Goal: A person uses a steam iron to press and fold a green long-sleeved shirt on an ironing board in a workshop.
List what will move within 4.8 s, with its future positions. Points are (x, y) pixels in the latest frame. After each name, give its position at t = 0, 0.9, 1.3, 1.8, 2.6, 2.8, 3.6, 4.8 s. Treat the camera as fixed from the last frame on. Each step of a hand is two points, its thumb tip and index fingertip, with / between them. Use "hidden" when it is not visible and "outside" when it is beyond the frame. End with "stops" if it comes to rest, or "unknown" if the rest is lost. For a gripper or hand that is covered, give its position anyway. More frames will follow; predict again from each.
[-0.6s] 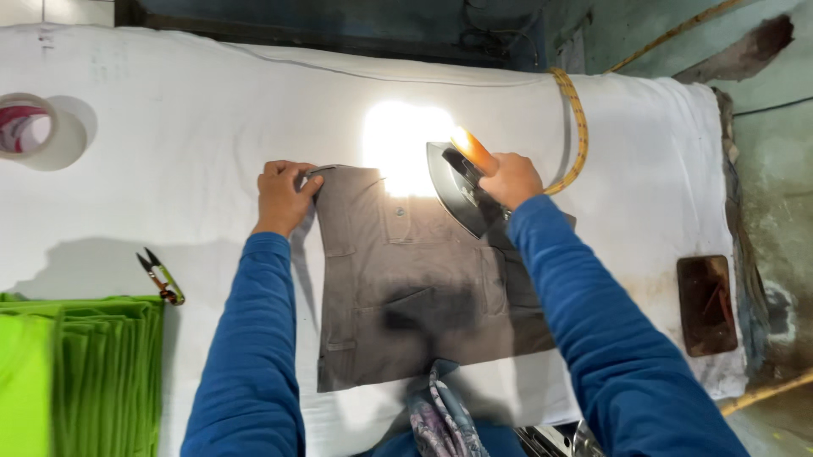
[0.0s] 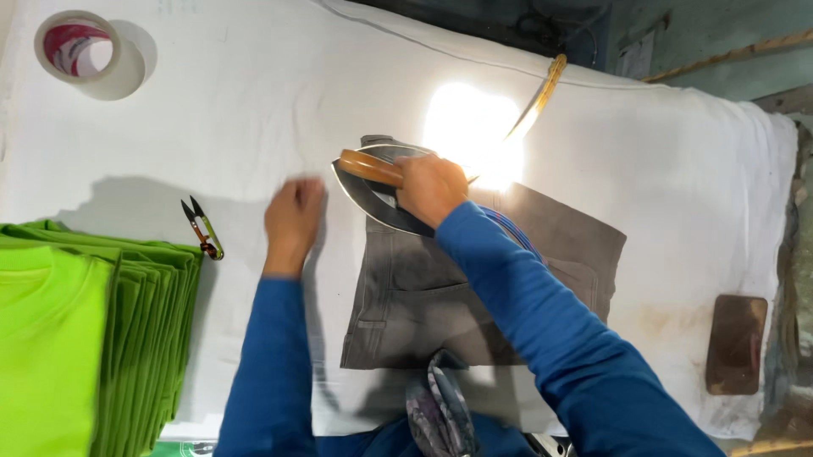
black steam iron with wooden handle: (387, 185) (363, 283) (426, 341) (407, 359) (465, 378) (491, 368) (600, 339) (474, 260)
left hand: (323, 194)/(315, 201) (345, 363)/(341, 368) (347, 361)/(343, 366) (321, 350)/(319, 347) (346, 344)/(330, 338) (347, 346)/(335, 340) (420, 308)/(398, 274) (416, 302)/(388, 266)
right hand: (405, 190)/(407, 185) (377, 291)/(374, 279) (446, 358)/(444, 343) (421, 383)/(415, 352) (466, 392)/(472, 392) (498, 391)/(494, 388) (611, 364)/(614, 341) (485, 268)/(488, 257)

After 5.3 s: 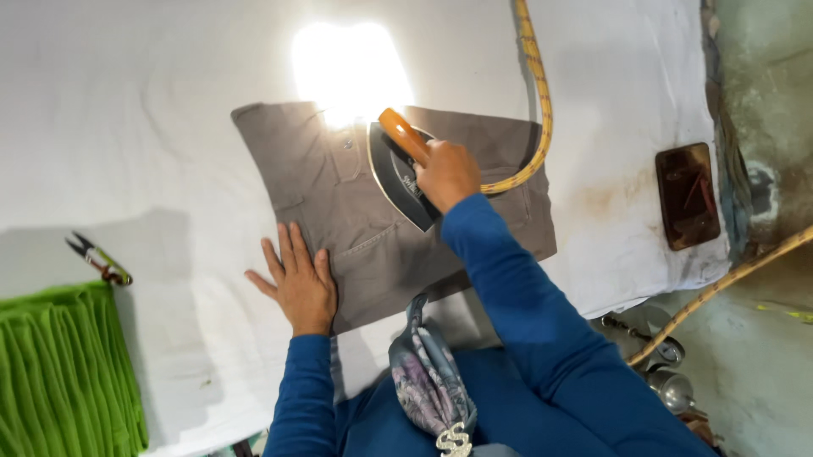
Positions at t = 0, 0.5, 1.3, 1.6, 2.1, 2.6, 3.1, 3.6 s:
black steam iron with wooden handle: (405, 165) (537, 154) (574, 231) (643, 217) (678, 201) (672, 201) stops
left hand: (325, 261)/(295, 235) (319, 264)/(291, 237) (324, 264)/(287, 237) (356, 272)/(312, 245) (487, 269)/(478, 223) (489, 267)/(483, 224) (453, 256)/(439, 219) (305, 210)/(279, 189)
right hand: (423, 175)/(427, 169) (553, 157)/(558, 155) (582, 245)/(587, 242) (650, 223)/(658, 220) (735, 179)/(702, 198) (728, 196)/(741, 182) (527, 243)/(538, 244) (523, 197)/(528, 184)

